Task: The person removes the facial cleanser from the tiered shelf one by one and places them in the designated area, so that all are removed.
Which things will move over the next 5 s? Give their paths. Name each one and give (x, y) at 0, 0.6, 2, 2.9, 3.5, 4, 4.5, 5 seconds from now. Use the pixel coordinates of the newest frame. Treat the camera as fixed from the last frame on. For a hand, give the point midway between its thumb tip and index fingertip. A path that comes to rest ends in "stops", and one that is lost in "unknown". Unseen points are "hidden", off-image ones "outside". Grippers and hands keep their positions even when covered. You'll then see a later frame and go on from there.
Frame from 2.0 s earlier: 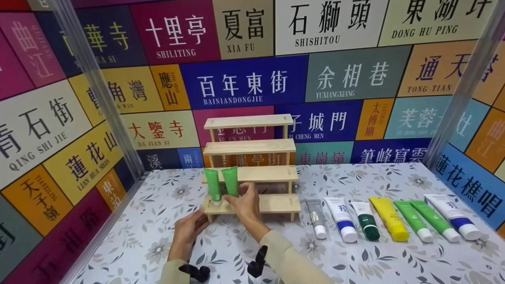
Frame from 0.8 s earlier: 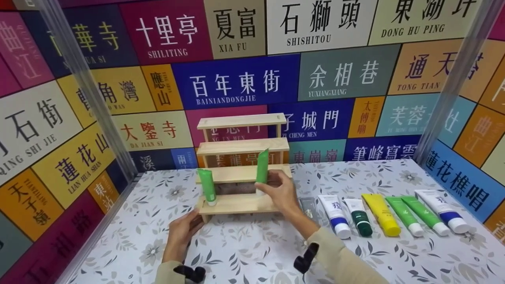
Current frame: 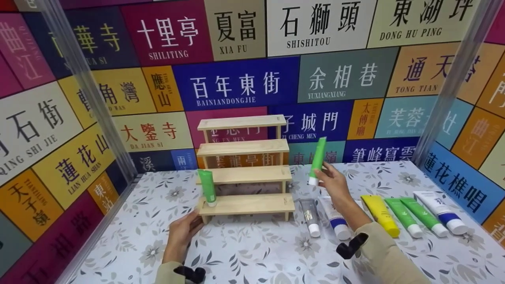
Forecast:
green cleanser tube with white cap: (318, 161) (330, 169) (312, 176) (307, 183) stops
right hand: (323, 161) (337, 167) (318, 173) (316, 178) (315, 173) (305, 154) (270, 159) (236, 179)

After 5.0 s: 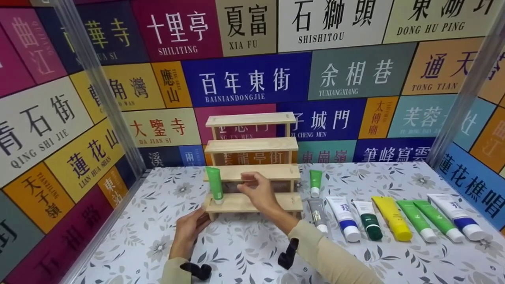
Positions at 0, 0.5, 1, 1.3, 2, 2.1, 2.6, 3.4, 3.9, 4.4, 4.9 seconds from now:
green cleanser tube with white cap: (215, 184) (215, 184) (214, 183) (214, 182) (220, 180) (222, 178) (238, 177) (274, 181) (295, 184) (325, 178) (340, 176)
right hand: (244, 177) (228, 188) (223, 187) (222, 186) (225, 185) (226, 185) (243, 177) (279, 178) (299, 181) (329, 175) (345, 174)

